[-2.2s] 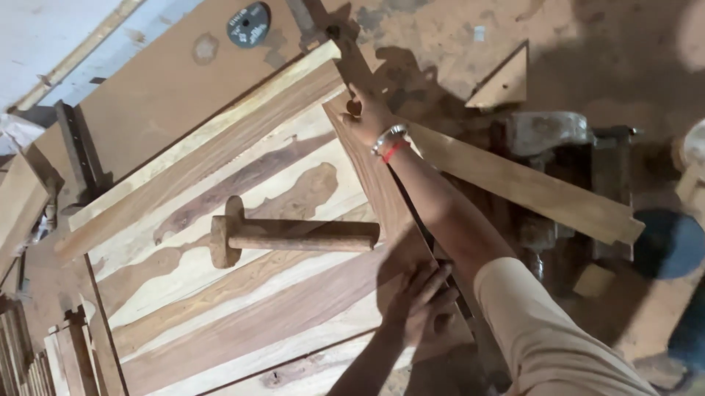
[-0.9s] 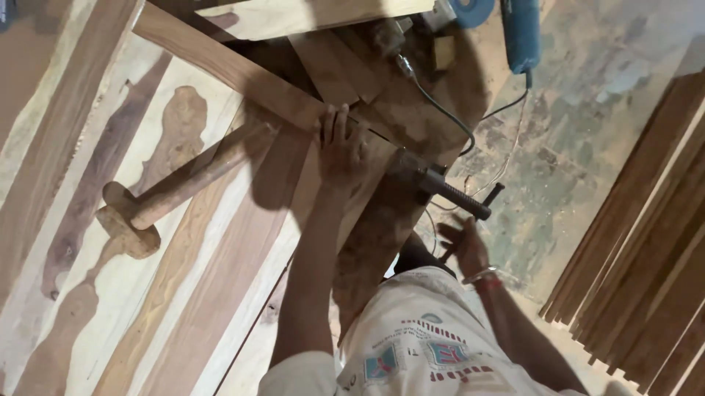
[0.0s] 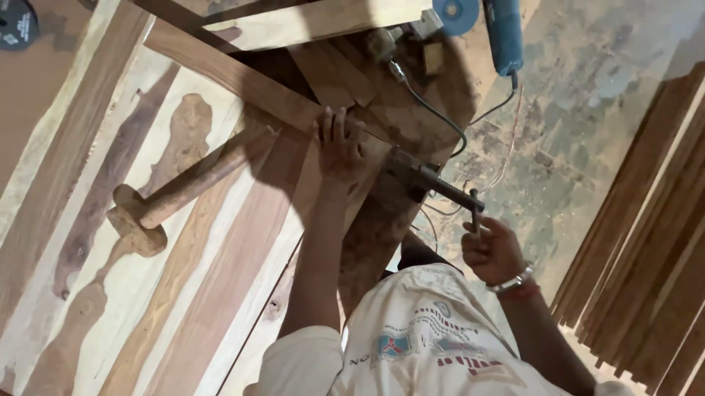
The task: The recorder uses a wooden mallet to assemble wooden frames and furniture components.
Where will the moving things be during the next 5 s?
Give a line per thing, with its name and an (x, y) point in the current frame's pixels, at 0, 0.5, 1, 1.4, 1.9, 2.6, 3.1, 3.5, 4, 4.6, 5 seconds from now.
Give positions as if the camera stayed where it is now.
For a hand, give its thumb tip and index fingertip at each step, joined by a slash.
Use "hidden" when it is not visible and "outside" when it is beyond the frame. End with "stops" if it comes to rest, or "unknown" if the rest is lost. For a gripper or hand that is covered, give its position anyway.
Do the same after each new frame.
wooden mallet: (185, 191) (185, 191) (185, 191) (185, 191) (185, 191) (185, 191) (185, 191) (185, 191) (255, 212) (432, 128) (415, 138)
steel bar clamp with screw handle: (424, 177) (427, 176) (436, 182) (431, 192) (454, 187) (444, 207) (446, 206) (433, 170) stops
left hand: (360, 140)/(359, 120) (359, 143)/(359, 123) (364, 142)/(365, 124) (372, 157)/(373, 137) (462, 190)/(455, 158) (444, 203)/(427, 175) (424, 195)/(402, 165) (370, 208)/(334, 187) (367, 216)/(336, 200) (356, 217)/(331, 187) (354, 216)/(335, 194)
right hand: (481, 216)/(474, 225) (473, 227)/(467, 224) (477, 199)/(516, 181) (491, 186)/(468, 187) (467, 188)/(468, 185) (459, 214)/(460, 216) (464, 183)/(461, 175) (276, 187)/(253, 150) (299, 227)/(292, 218) (457, 172)/(450, 162) (443, 180)/(437, 163)

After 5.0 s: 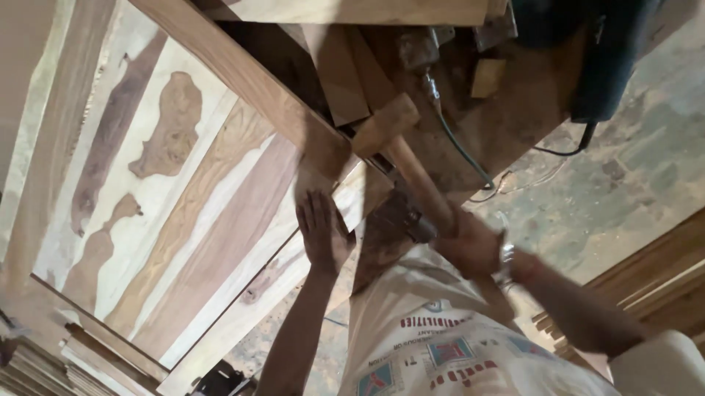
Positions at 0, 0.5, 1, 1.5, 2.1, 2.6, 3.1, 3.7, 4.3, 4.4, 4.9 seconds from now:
wooden mallet: (419, 181) (425, 178) (446, 169) (484, 129) (440, 106) outside outside outside outside outside (311, 111)
left hand: (341, 223)/(324, 196) (339, 222)/(324, 195) (342, 226)/(321, 197) (344, 231)/(322, 199) (355, 217)/(339, 180) (354, 94)/(276, 79) (363, 85)/(280, 77) (346, 55)/(283, 42) (257, 282)/(242, 277) (242, 296)/(228, 306) (224, 294)/(221, 293)
right hand: (440, 234)/(443, 205) (444, 242)/(445, 205) (457, 234)/(459, 210) (461, 210)/(459, 202) (449, 178)/(444, 147) (309, 7)/outside outside (283, 58)/(274, 44) outside/(438, 7) (432, 25)/(440, 36) (329, 169)/(336, 154)

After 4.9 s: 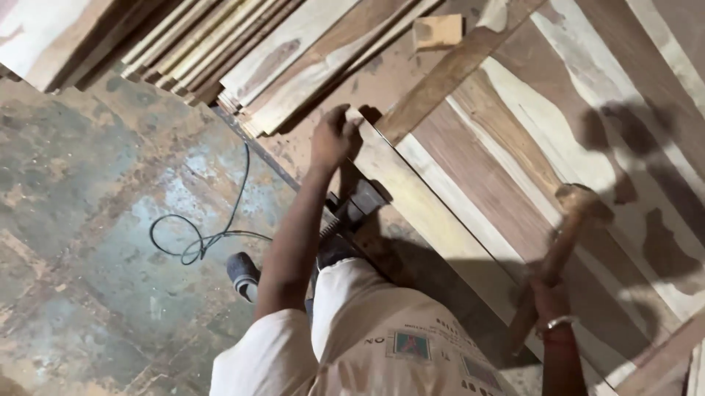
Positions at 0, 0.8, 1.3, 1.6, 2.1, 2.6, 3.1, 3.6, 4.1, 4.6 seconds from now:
wooden mallet: (560, 251) (581, 245) (573, 246) (574, 248) (576, 248) (574, 241) (573, 240) (562, 235) (565, 236) (574, 239)
steel bar clamp with screw handle: (352, 209) (350, 220) (346, 223) (347, 210) (345, 242) (344, 203) (340, 231) (332, 216) (337, 224) (341, 212)
left hand: (360, 125)/(347, 110) (297, 229)/(305, 240) (343, 276)/(360, 274) (341, 270)/(359, 271) (221, 206)/(265, 211) (306, 244)/(341, 248) (253, 232)/(283, 240) (332, 248)/(327, 237) (224, 199)/(228, 187) (372, 275)/(372, 268)
right hand: (531, 279)/(530, 276) (536, 259)/(588, 253) (531, 261)/(588, 256) (533, 259)/(591, 257) (531, 264)/(590, 261) (529, 254)/(588, 250) (526, 257)/(587, 253) (526, 255)/(580, 247) (523, 254)/(579, 248) (530, 253)/(589, 249)

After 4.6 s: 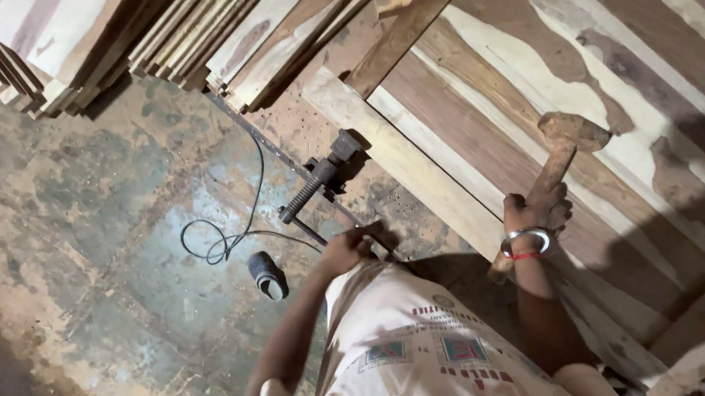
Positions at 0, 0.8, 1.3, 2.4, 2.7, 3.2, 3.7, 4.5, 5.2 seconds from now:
wooden mallet: (552, 176) (544, 178) (538, 181) (537, 187) (537, 184) (542, 179) (536, 177) (539, 177) (541, 169)
steel bar clamp with screw handle: (324, 173) (326, 179) (313, 195) (319, 212) (321, 206) (314, 187) (315, 174) (320, 177) (318, 182)
left hand: (363, 238)/(363, 234) (256, 194)/(261, 179) (344, 261)/(346, 253) (317, 283)/(324, 279) (328, 284)/(320, 283) (327, 253)/(339, 250) (266, 210)/(306, 208) (231, 198)/(233, 185) (238, 243)/(286, 222)
right hand: (513, 197)/(568, 184) (507, 202)/(530, 203) (504, 202)/(557, 184) (505, 209)/(555, 187) (505, 208)/(556, 187) (505, 203)/(553, 189) (504, 199)/(554, 186) (503, 200)/(548, 188) (509, 196)/(554, 181)

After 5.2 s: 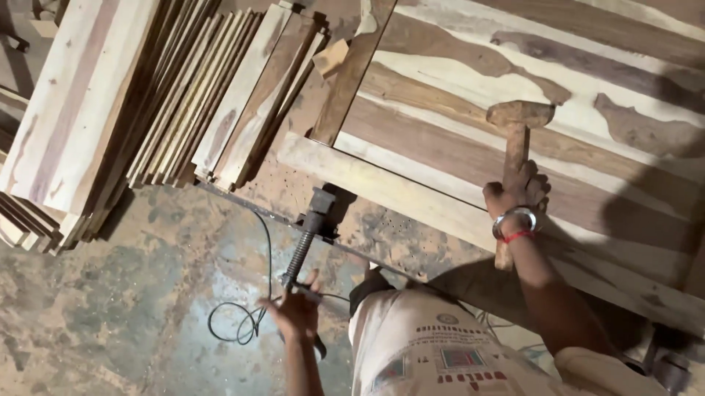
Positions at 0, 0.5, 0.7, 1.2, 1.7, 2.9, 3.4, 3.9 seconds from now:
wooden mallet: (515, 156) (505, 160) (507, 161) (506, 156) (529, 189) stops
steel bar clamp with screw handle: (312, 224) (306, 234) (309, 231) (306, 222) (324, 267) (327, 258) (324, 252) (294, 242)
framed wooden panel: (534, 126) (534, 126) (534, 126) (534, 126) (534, 126) (467, 169) (461, 149) (492, 114)
left hand: (254, 300)/(294, 270) (271, 300)/(309, 277) (284, 313)/(306, 287) (316, 269)/(280, 264) (332, 306)/(313, 283) (324, 299)/(321, 308) (320, 295)/(319, 300) (267, 185)/(271, 169)
right hand: (494, 190)/(531, 164) (483, 186)/(524, 161) (483, 187)/(520, 162) (486, 185)/(530, 160) (419, 253)/(420, 248) (410, 235)/(408, 230) (407, 234)/(405, 225) (447, 261)/(442, 255)

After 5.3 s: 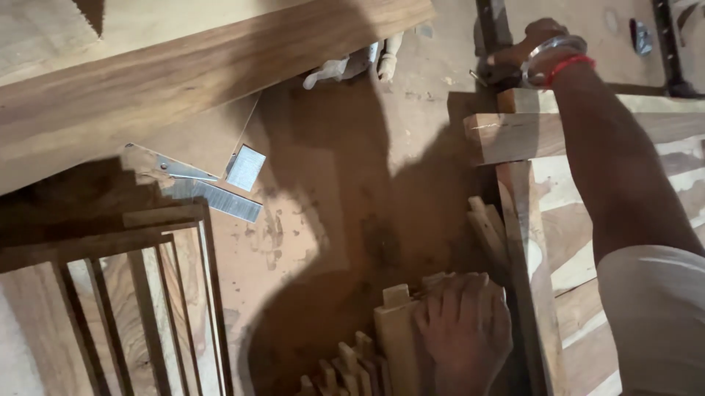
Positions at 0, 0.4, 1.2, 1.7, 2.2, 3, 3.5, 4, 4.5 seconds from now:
steel bar clamp with screw handle: (496, 49) (491, 49) (498, 71) (502, 76) (502, 70) (509, 66) (517, 69) (518, 61) (512, 40)
left hand: (494, 294)/(480, 277) (500, 295)/(484, 275) (517, 318)/(497, 297) (517, 325)/(500, 303) (517, 325)/(498, 302) (512, 315)/(494, 292) (517, 322)/(500, 299) (518, 320)/(501, 296) (520, 316)/(505, 294)
right hand: (493, 61)/(532, 46) (495, 82)/(522, 28) (478, 74)/(486, 62) (519, 80)/(539, 74) (512, 75)/(547, 90) (561, 75)/(571, 79) (510, 74)/(504, 68) (507, 82)/(512, 71) (507, 76)/(504, 67)

